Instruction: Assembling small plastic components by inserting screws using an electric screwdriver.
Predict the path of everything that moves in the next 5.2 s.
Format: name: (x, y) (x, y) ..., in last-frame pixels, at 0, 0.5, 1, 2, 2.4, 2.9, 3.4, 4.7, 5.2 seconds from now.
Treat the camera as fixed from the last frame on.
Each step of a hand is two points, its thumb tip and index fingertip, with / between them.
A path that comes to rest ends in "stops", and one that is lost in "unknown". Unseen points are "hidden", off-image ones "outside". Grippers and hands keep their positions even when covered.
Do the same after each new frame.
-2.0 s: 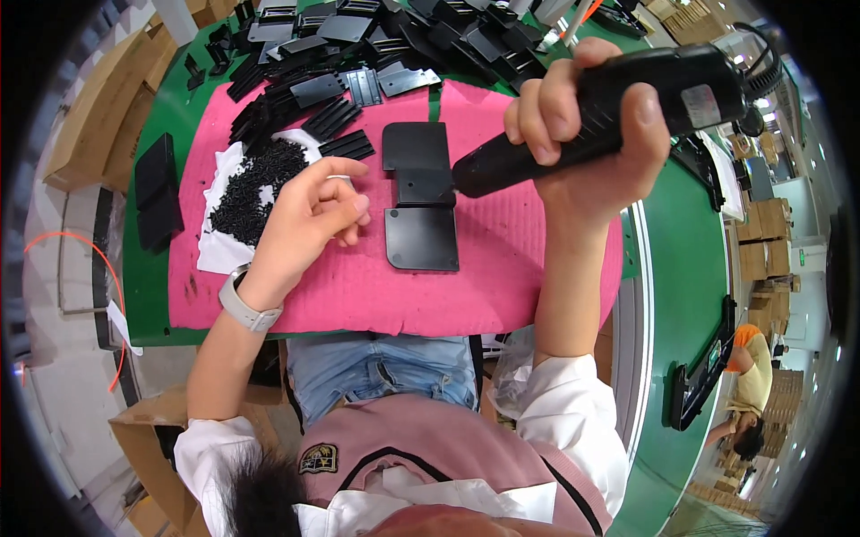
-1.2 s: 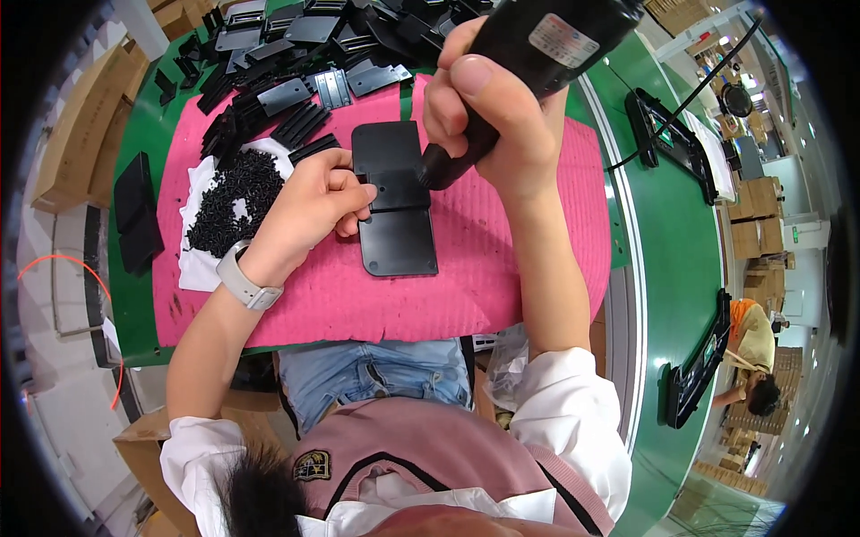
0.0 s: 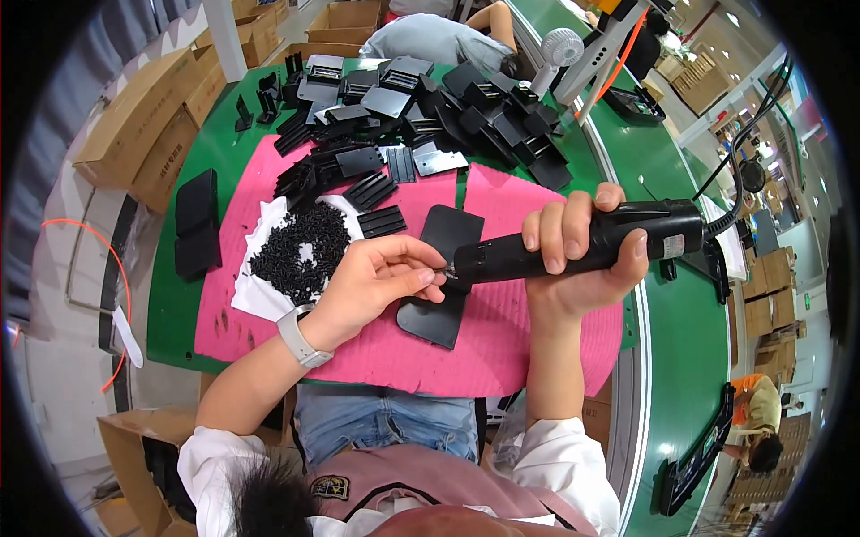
black electric screwdriver: (580, 246) (583, 226) (554, 194) (522, 218) (571, 234) (581, 239) stops
black plastic plate assembly: (441, 278) (441, 278) (442, 280) (443, 290) (457, 281) (430, 284) (364, 335) hidden hidden
black plastic base plate: hidden hidden hidden hidden hidden hidden hidden (500, 113) (376, 241)
left hand: (431, 273)/(439, 264) (437, 285)/(432, 251) (425, 269)/(417, 248) (430, 269)/(421, 252) (436, 282)/(429, 256) (404, 302)/(385, 259) (347, 407)/(360, 302) (96, 382)/(97, 370) (361, 215)/(376, 208)
right hand: (648, 240)/(607, 196) (650, 203)/(595, 162) (537, 181)/(498, 150) (455, 251)/(461, 193) (574, 231)/(604, 209) (419, 325)/(426, 271) (404, 296)/(400, 312) (517, 131)/(525, 128) (400, 317)/(395, 279)

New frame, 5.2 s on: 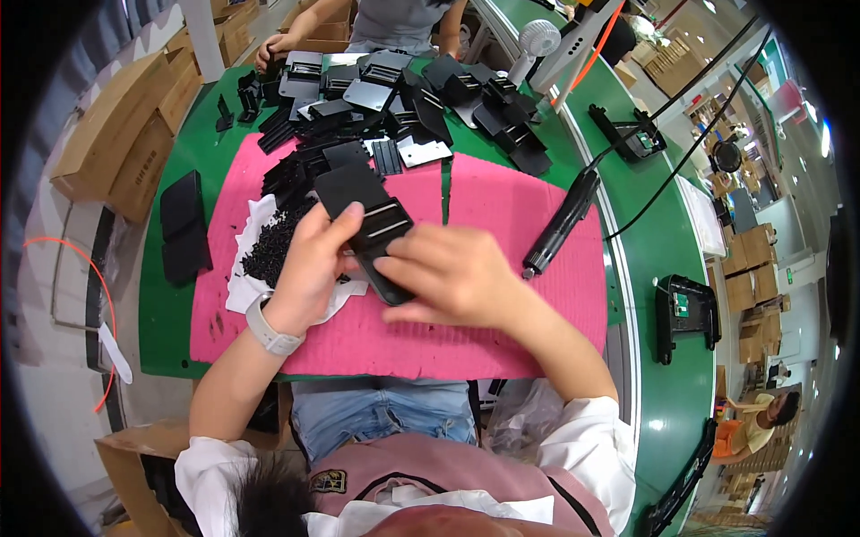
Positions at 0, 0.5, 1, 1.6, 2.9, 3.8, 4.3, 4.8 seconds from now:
black electric screwdriver: (562, 223) (562, 223) (562, 223) (562, 223) (604, 252) (587, 263) (583, 256) (588, 203)
black plastic base plate: (370, 228) (372, 236) (380, 249) (436, 268) stops
small black plastic cover: hidden (432, 152) (387, 247) (440, 260) hidden hidden hidden (438, 261)
small black screw: hidden hidden hidden hidden (425, 248) (420, 249) (454, 249) hidden
left hand: (355, 203)/(368, 196) (351, 211)/(366, 203) (368, 229)/(378, 213) (283, 231)/(276, 230) (407, 231)/(418, 240) (408, 238)/(424, 250) (423, 267)/(425, 255) (419, 253)/(411, 232)
right hand: (399, 300)/(393, 262) (446, 167)/(440, 152) (405, 269)/(397, 244) (479, 264)/(478, 245) (679, 315)/(653, 200) (642, 333)/(615, 237) (650, 300)/(615, 226) (602, 199)/(556, 159)

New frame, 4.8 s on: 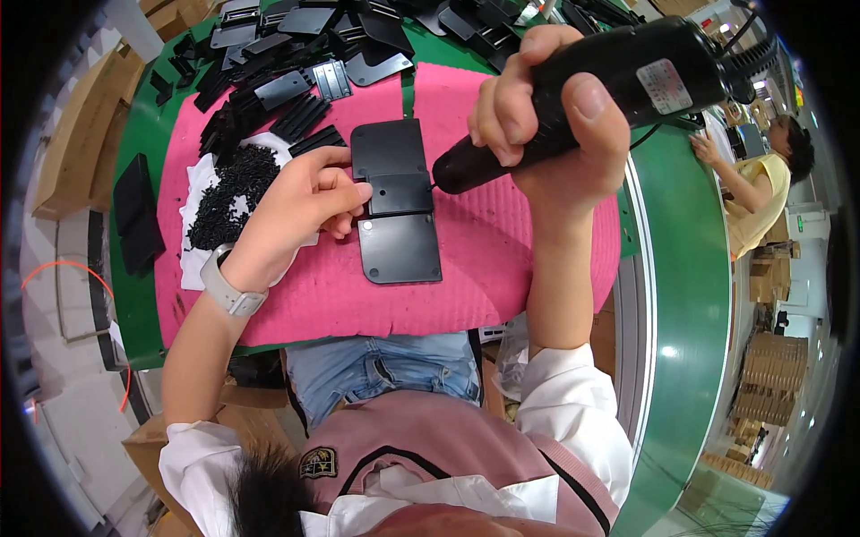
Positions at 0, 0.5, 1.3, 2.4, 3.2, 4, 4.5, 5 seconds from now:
black electric screwdriver: (585, 101) (561, 74) (554, 80) (547, 149) (491, 77) (428, 82) (558, 130) (556, 124)
black plastic base plate: (396, 201) (395, 202) (396, 204) (387, 213) (392, 211) (392, 239) (403, 189) (309, 187)
small black plastic cover: (400, 195) (399, 194) (400, 196) (392, 213) (398, 204) (403, 193) (407, 185) (343, 213)
left hand: (371, 189)/(366, 164) (377, 191)/(373, 172) (378, 193)/(371, 172) (360, 187)/(373, 179) (369, 197)/(365, 182) (368, 203)/(357, 195) (382, 213)/(364, 145) (336, 234)/(280, 104)
right hand: (608, 96)/(526, 39) (446, 93)/(458, 88) (457, 95)/(459, 63) (697, 174)/(623, 71) (392, 84)/(408, 53) (306, 180)/(318, 131) (557, 116)/(582, 104) (346, 243)/(359, 185)

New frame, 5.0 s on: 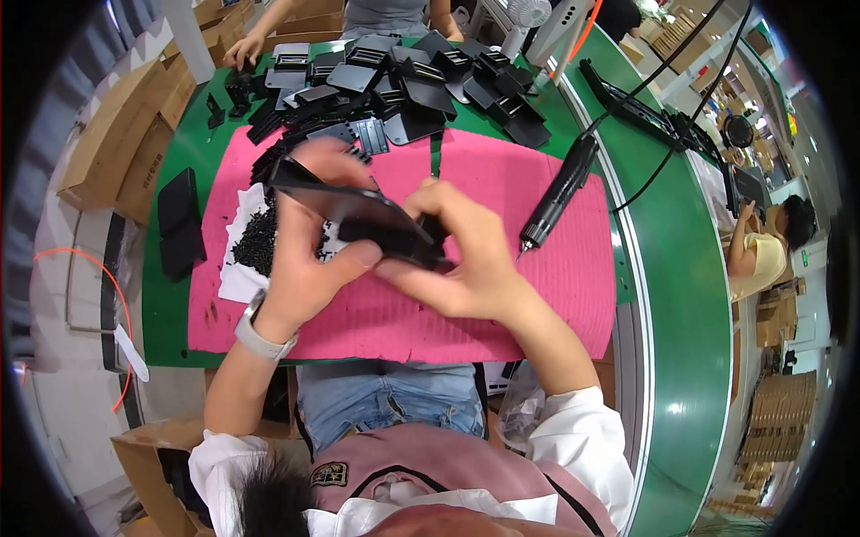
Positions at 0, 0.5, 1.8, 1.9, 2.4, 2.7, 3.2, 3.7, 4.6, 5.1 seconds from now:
black electric screwdriver: (559, 192) (559, 192) (559, 192) (559, 192) (559, 192) (559, 192) (559, 192) (559, 192) (532, 119) (553, 136)
black plastic base plate: (363, 217) (103, 362) hidden hidden hidden hidden hidden hidden hidden hidden
black plastic base plate: hidden hidden (290, 183) (291, 183) (279, 180) (287, 179) (375, 225) (409, 245) stops
small black plastic cover: hidden hidden hidden hidden (331, 117) (301, 177) (376, 221) (413, 238) stops
left hand: (383, 254)/(345, 149) (82, 366)/(85, 345) (269, 188)/(279, 160) (271, 187)/(281, 158) (267, 182)/(273, 154) (281, 194)/(281, 159) (296, 223)/(292, 197) (270, 225)/(264, 220) (283, 193)/(292, 187) (369, 212)/(375, 197)
right hand: (386, 266)/(403, 221) (411, 208)/(401, 189) (349, 160)/(331, 130) (343, 144)/(324, 120) (344, 119)/(350, 110) (311, 176)/(312, 147) (387, 214)/(393, 211) (471, 212)/(489, 212) (529, 122)/(508, 90) (583, 40)/(492, 28)

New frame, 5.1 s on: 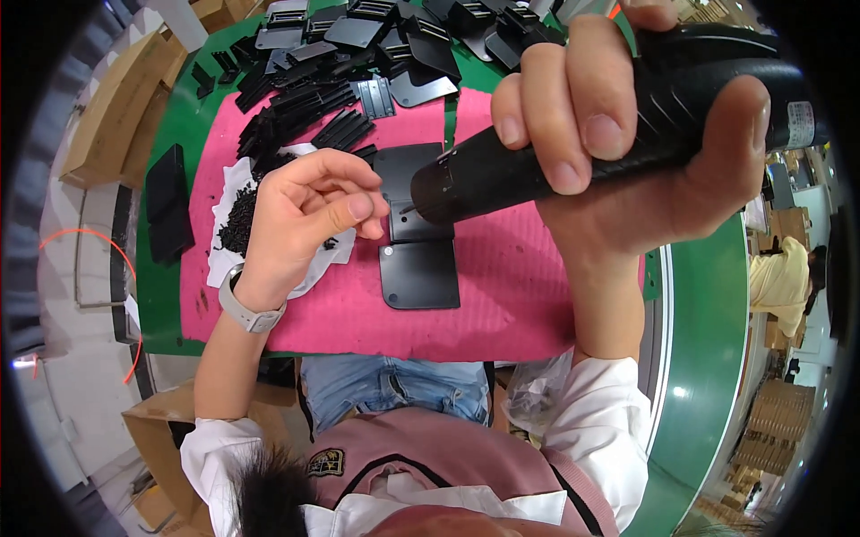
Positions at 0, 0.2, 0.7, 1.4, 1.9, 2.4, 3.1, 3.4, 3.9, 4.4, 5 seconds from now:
black electric screwdriver: (618, 132) (609, 138) (551, 135) (602, 124) (593, 123) (570, 117) (561, 140) (556, 153) (535, 154) (531, 124) (470, 108)
left hand: (365, 198)/(373, 177) (383, 222)/(384, 198) (385, 239)/(381, 225) (387, 218)/(380, 182) (395, 217)/(387, 191) (396, 216)/(388, 196) (359, 202)/(376, 193) (366, 208)/(385, 209) (383, 255)/(384, 234) (396, 214)/(393, 197) (404, 225)/(390, 211)
right hand: outside (686, 40)/outside (657, 106)/(574, 54) (584, 110)/(518, 77) (564, 149)/(504, 97) (484, 135)/(479, 117) (687, 152)/(536, 49) (701, 160)/(551, 50) (642, 96)/(534, 45) (513, 111)/(445, 63) (376, 171)/(396, 129)

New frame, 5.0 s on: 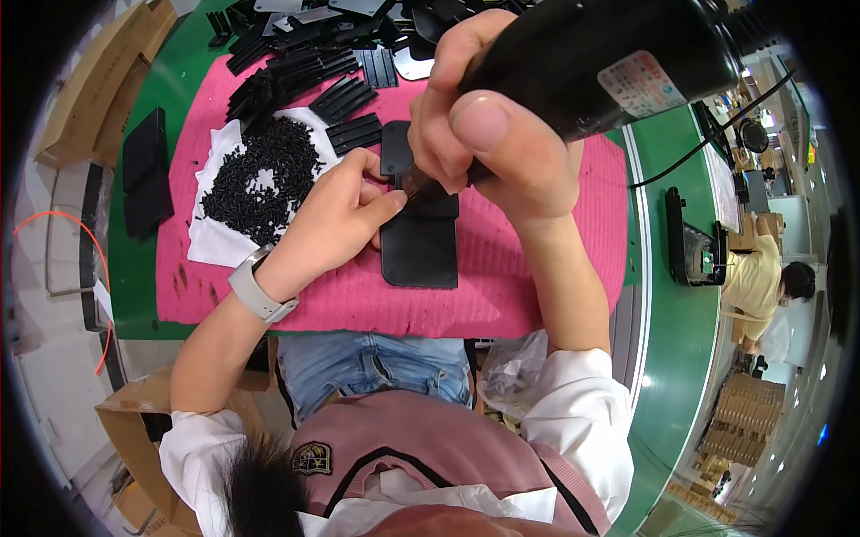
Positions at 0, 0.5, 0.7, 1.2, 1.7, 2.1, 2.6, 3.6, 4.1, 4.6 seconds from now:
black electric screwdriver: (571, 81) (570, 88) (568, 103) (570, 104) (603, 164) stops
black plastic base plate: (418, 208) (421, 209) (421, 208) (417, 206) (408, 230) (354, 307) (113, 416) hidden hidden hidden
small black plastic cover: (426, 201) (431, 204) (431, 204) (424, 197) (370, 256) (387, 342) hidden hidden hidden hidden
black plastic base plate: hidden hidden hidden hidden hidden hidden hidden outside (286, 132) (304, 133)
left hand: (402, 197)/(386, 183) (399, 197)/(383, 183) (398, 200)/(377, 178) (280, 167)/(266, 155) (331, 252)/(287, 164) (353, 329)/(327, 213) (109, 445)/(103, 435) (96, 239)/(98, 215) (279, 110)/(295, 92) (274, 114)/(300, 92)
right hand: (439, 125)/(453, 88) (420, 146)/(433, 96) (433, 152)/(425, 78) (549, 144)/(548, 96) (407, 238)/(420, 146) (517, 268)/(435, 285) (414, 248)/(400, 249) (380, 1)/outside (387, 107)/(389, 68) (377, 66)/(377, 44)

